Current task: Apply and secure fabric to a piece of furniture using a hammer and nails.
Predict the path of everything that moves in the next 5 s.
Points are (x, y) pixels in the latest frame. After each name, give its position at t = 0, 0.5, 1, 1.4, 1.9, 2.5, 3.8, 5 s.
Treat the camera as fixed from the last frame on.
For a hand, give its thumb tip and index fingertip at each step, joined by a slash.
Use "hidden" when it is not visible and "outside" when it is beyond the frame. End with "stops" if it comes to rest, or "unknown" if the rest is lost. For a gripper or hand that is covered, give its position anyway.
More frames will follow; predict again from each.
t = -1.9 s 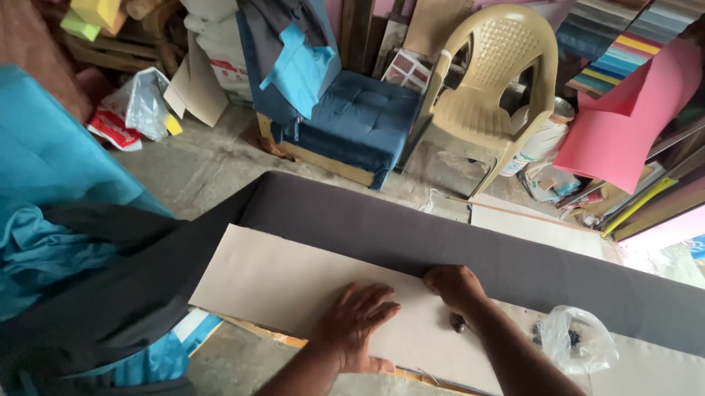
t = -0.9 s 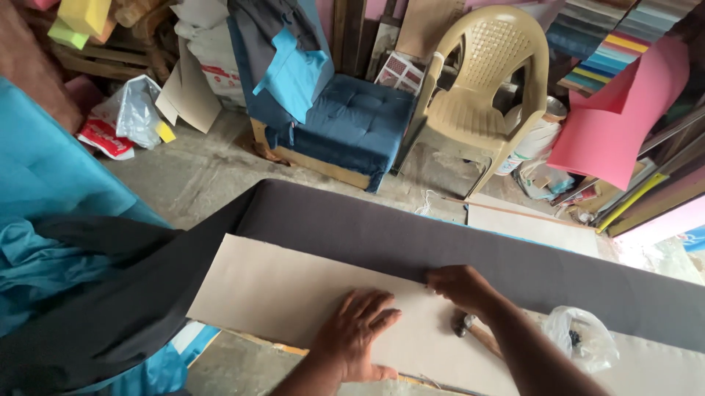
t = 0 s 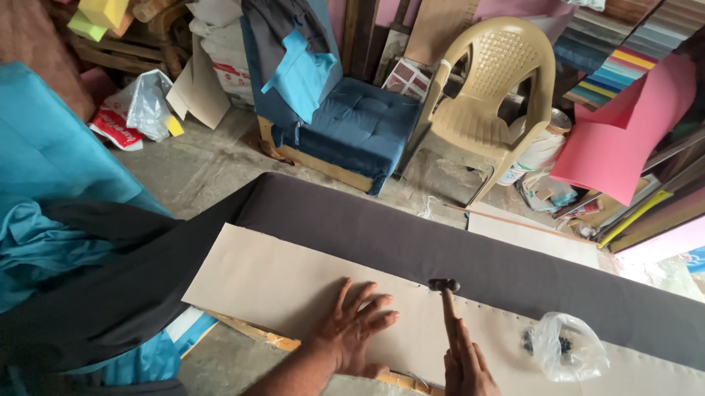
wooden-handled hammer: (449, 316) (441, 322) (455, 303) (460, 316) (449, 341) stops
left hand: (385, 369)/(392, 312) (385, 372)/(393, 312) (386, 367)/(392, 310) (381, 368)/(390, 311) (365, 365)/(377, 310) (372, 367)/(384, 309) stops
right hand: (448, 358)/(464, 323) (447, 348)/(454, 310) (454, 342)/(461, 301) (470, 354)/(476, 319) (555, 342)/(553, 329) (545, 342)/(549, 338) (408, 278)/(405, 281) (411, 282)/(410, 287)

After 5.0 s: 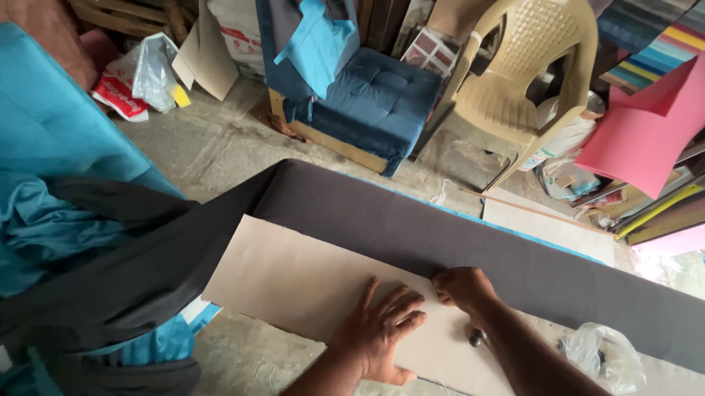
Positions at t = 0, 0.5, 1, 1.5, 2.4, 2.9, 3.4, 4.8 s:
wooden-handled hammer: (480, 341) (477, 335) (472, 328) (496, 314) (478, 346) (469, 341) stops
left hand: (407, 381)/(418, 313) (410, 380)/(415, 316) (412, 382)/(410, 322) (408, 377)/(411, 316) (401, 379)/(406, 322) (392, 372)/(392, 318) (322, 375)/(316, 349) (375, 370)/(386, 304)

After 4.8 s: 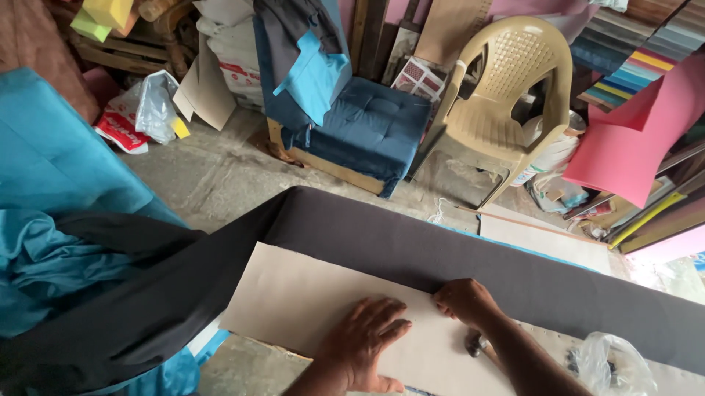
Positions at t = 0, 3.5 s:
wooden-handled hammer: (487, 352) (454, 322)
right hand: (437, 296)/(439, 306) (455, 387)/(469, 362)

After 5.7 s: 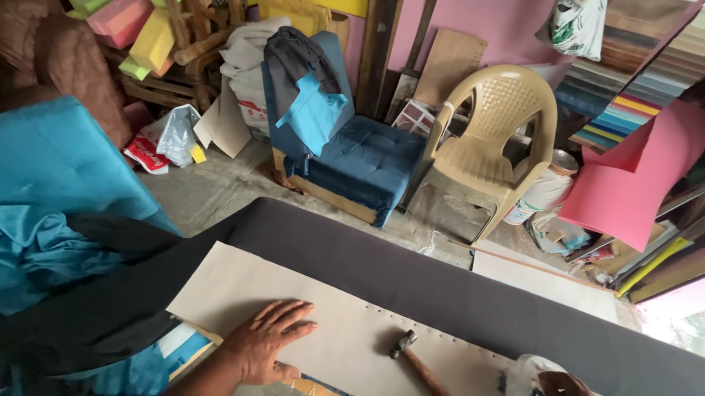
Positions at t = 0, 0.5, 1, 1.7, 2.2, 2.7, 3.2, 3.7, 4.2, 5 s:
wooden-handled hammer: (421, 366) (421, 366) (421, 366) (421, 366) (421, 366) (421, 366) (421, 366) (447, 372) (415, 355) (380, 328)
left hand: (298, 375)/(313, 323) (296, 376)/(315, 319) (298, 374)/(319, 316) (336, 382)/(339, 308) (333, 388)/(337, 308) (332, 389)/(338, 308) (335, 389)/(339, 307) (336, 386)/(343, 311) (333, 386)/(336, 313) (331, 383)/(333, 313)

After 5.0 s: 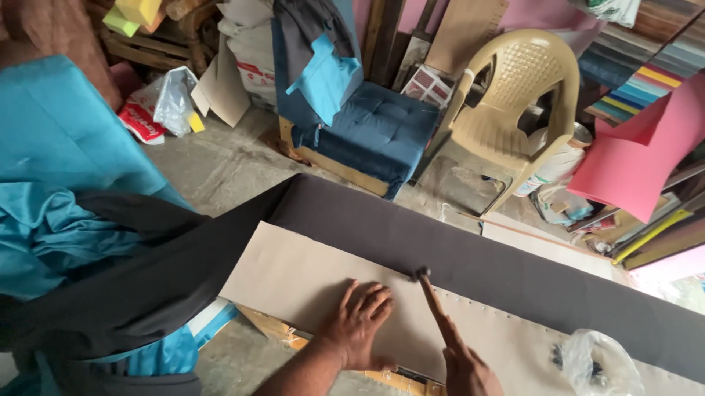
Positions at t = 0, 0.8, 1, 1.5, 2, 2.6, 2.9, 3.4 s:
wooden-handled hammer: (438, 312) (449, 323) (451, 347) (453, 338) stops
left hand: (397, 369)/(388, 298) (390, 367)/(385, 296) (380, 364)/(378, 297) (381, 361)/(378, 295) (384, 362)/(381, 295) (370, 362)/(380, 295) (370, 358)/(381, 289) (363, 359)/(372, 289)
right hand: (450, 348)/(456, 314) (474, 360)/(477, 335) (517, 375)/(516, 363) (564, 378)/(558, 361) (582, 358)/(575, 350) (524, 327)/(514, 325) (433, 282)/(427, 284) (404, 273)/(400, 278)

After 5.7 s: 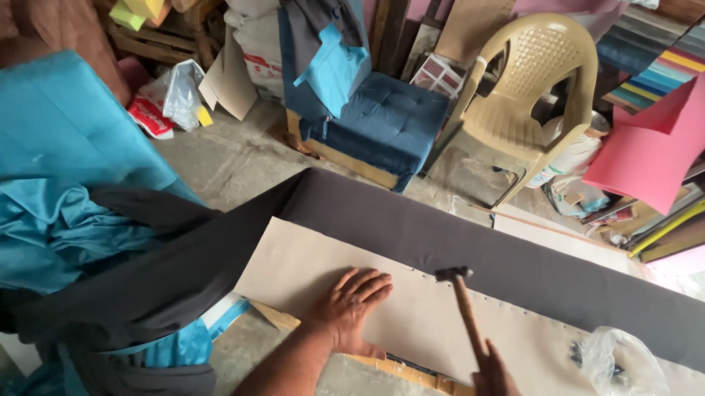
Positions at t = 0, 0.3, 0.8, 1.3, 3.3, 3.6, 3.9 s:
wooden-handled hammer: hidden (449, 307) (444, 296) (443, 302) (479, 332) stops
clear plastic bag of nails: (616, 362) (616, 362) (616, 362) (616, 362) hidden (524, 322) (524, 322)

